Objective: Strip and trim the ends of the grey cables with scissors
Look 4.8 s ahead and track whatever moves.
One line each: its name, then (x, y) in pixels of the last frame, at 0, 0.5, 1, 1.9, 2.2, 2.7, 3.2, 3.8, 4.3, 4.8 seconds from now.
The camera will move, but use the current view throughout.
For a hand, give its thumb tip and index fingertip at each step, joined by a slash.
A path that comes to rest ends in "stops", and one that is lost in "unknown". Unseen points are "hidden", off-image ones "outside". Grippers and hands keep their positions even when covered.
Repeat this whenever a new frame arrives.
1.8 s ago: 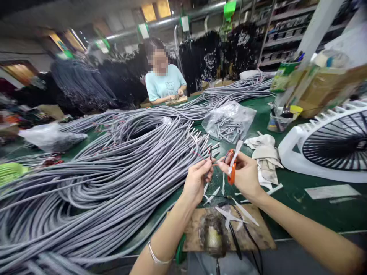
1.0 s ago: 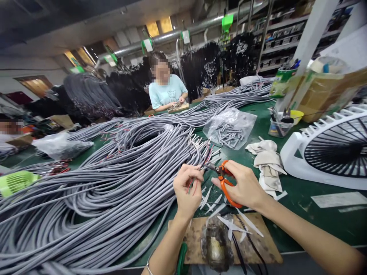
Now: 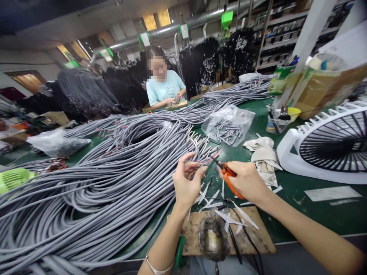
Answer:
orange-handled scissors: (227, 174) (232, 163) (240, 164) stops
grey cable: (196, 168) (154, 223) outside hidden hidden hidden hidden hidden hidden hidden
grey cable: hidden hidden hidden (126, 162) (222, 168) (217, 172) (210, 168) stops
thin black pick tool: hidden hidden hidden (222, 178) (266, 148) (249, 159) (236, 158) (229, 177) stops
left hand: (205, 166)/(197, 155) (162, 210)/(169, 190) outside (128, 179)/(128, 168) (229, 171)/(233, 161) (220, 176)/(221, 173) (212, 172)/(215, 165) (212, 174)/(213, 165) (210, 173)/(211, 168) (211, 174)/(212, 168)
right hand: (223, 167)/(229, 175) (231, 164)/(228, 164) (217, 196)/(220, 201) (212, 177)/(209, 180) (242, 148)/(230, 151) (225, 158)/(225, 162) (223, 159)/(221, 151) (217, 172)/(219, 181) (220, 170)/(219, 174) (220, 172)/(219, 175)

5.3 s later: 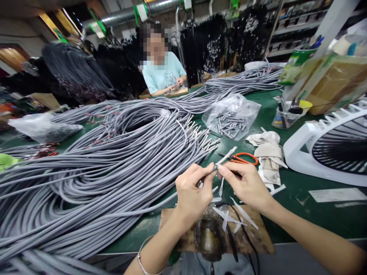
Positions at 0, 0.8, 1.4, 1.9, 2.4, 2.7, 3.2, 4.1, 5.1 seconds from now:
grey cable: (214, 168) (204, 160) (207, 161) (211, 167) (207, 161) (208, 162) (204, 162) (208, 162) (207, 162)
thin black pick tool: (234, 174) (233, 178) (229, 176) (230, 175) (231, 174) (230, 174) (228, 179) (229, 175) (231, 173)
left hand: (214, 172)/(217, 167) (206, 161)/(207, 158) (209, 166)/(210, 162) (212, 170)/(215, 167) (207, 164)/(210, 164) (208, 166)/(212, 164) (203, 163)/(209, 165) (209, 167)/(211, 164) (206, 165)/(209, 164)
right hand: (220, 168)/(221, 182) (221, 173)/(215, 177) (218, 168)/(220, 178) (218, 168)/(223, 181) (220, 165)/(223, 174) (219, 166)/(222, 175) (217, 174)/(218, 185) (217, 167)/(222, 180) (221, 163)/(225, 175)

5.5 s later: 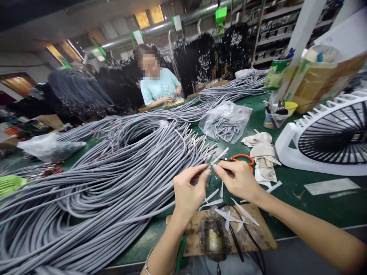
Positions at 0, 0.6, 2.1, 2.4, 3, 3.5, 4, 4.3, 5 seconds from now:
grey cable: (209, 167) (200, 164) (204, 167) (204, 168) (198, 162) (207, 166) (210, 177) (205, 166) (193, 166)
thin black pick tool: (227, 171) (224, 175) (221, 183) (222, 180) (218, 169) (226, 162) (225, 163) (224, 164) (224, 170)
left hand: (210, 172)/(210, 166) (201, 163)/(206, 167) (204, 168)/(206, 168) (206, 167)/(205, 176) (197, 165)/(201, 160) (209, 169)/(213, 167) (205, 175)/(209, 174) (204, 166)/(205, 155) (195, 159)/(199, 165)
right hand: (214, 168)/(224, 180) (213, 171)/(218, 183) (210, 178)/(209, 184) (209, 176)/(213, 187) (206, 169)/(215, 177) (210, 163)/(213, 164) (221, 150)/(228, 159) (208, 168)/(208, 168) (204, 170)/(205, 172)

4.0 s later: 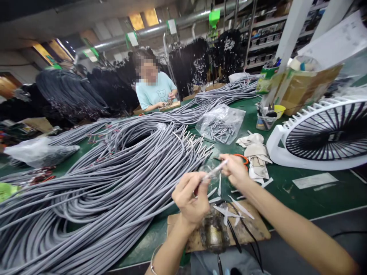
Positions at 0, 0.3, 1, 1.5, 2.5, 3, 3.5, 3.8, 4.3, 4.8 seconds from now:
grey cable: (208, 176) (203, 166) (192, 166) (196, 172) (207, 172) stops
thin black pick tool: (221, 163) (220, 163) (220, 169) (234, 158) (229, 167) (230, 166) (225, 176) (225, 174) (223, 174) (221, 176)
left hand: (203, 174)/(207, 174) (202, 166)/(202, 156) (193, 160)/(197, 166) (194, 158)/(197, 165) (209, 171)/(210, 179) (209, 171)/(205, 173) (202, 172)/(203, 175) stops
right hand: (217, 151)/(224, 159) (206, 168)/(206, 168) (202, 169)/(203, 172) (223, 150)/(226, 154) (219, 159)/(218, 166) (223, 163)/(220, 166) (216, 169)/(215, 168) (216, 169)/(215, 165) (216, 168)/(215, 166) (213, 170)/(213, 168)

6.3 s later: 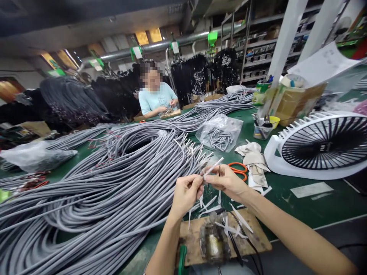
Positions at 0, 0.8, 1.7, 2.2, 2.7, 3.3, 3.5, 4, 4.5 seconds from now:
grey cable: (204, 176) (200, 173) (202, 174) (197, 183) (192, 171) (201, 172) stops
thin black pick tool: (219, 173) (220, 176) (220, 173) (221, 177) (221, 179) (222, 182) stops
left hand: (205, 175)/(205, 191) (201, 170)/(205, 174) (204, 171)/(206, 177) (188, 167)/(193, 178) (200, 171)/(193, 167) (204, 177)/(203, 166) (206, 177)/(205, 168) (209, 178)/(206, 171) (209, 178)/(205, 175)
right hand: (204, 180)/(203, 179) (208, 173)/(209, 174) (209, 172)/(212, 171) (207, 175)/(210, 179) unknown

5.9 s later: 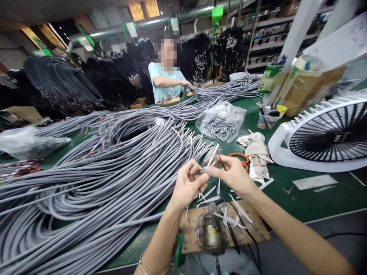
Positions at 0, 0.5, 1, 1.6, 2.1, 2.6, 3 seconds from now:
grey cable: (206, 169) (200, 168) (213, 176) (197, 173) (183, 170) (204, 165) (202, 171)
thin black pick tool: (222, 162) (227, 166) (237, 170) (226, 160) (226, 161) (240, 153) (243, 158)
left hand: (212, 174)/(193, 175) (207, 174)/(208, 162) (205, 179)/(217, 170) (190, 163)/(197, 169) (168, 152)/(172, 161) (206, 164)/(210, 166) (203, 161)/(203, 175)
right hand: (210, 165)/(216, 165) (213, 167)/(212, 171) (221, 168)/(221, 172) (215, 160)/(217, 165) (215, 163)/(216, 167) (226, 152)/(222, 154) (225, 156)/(224, 159)

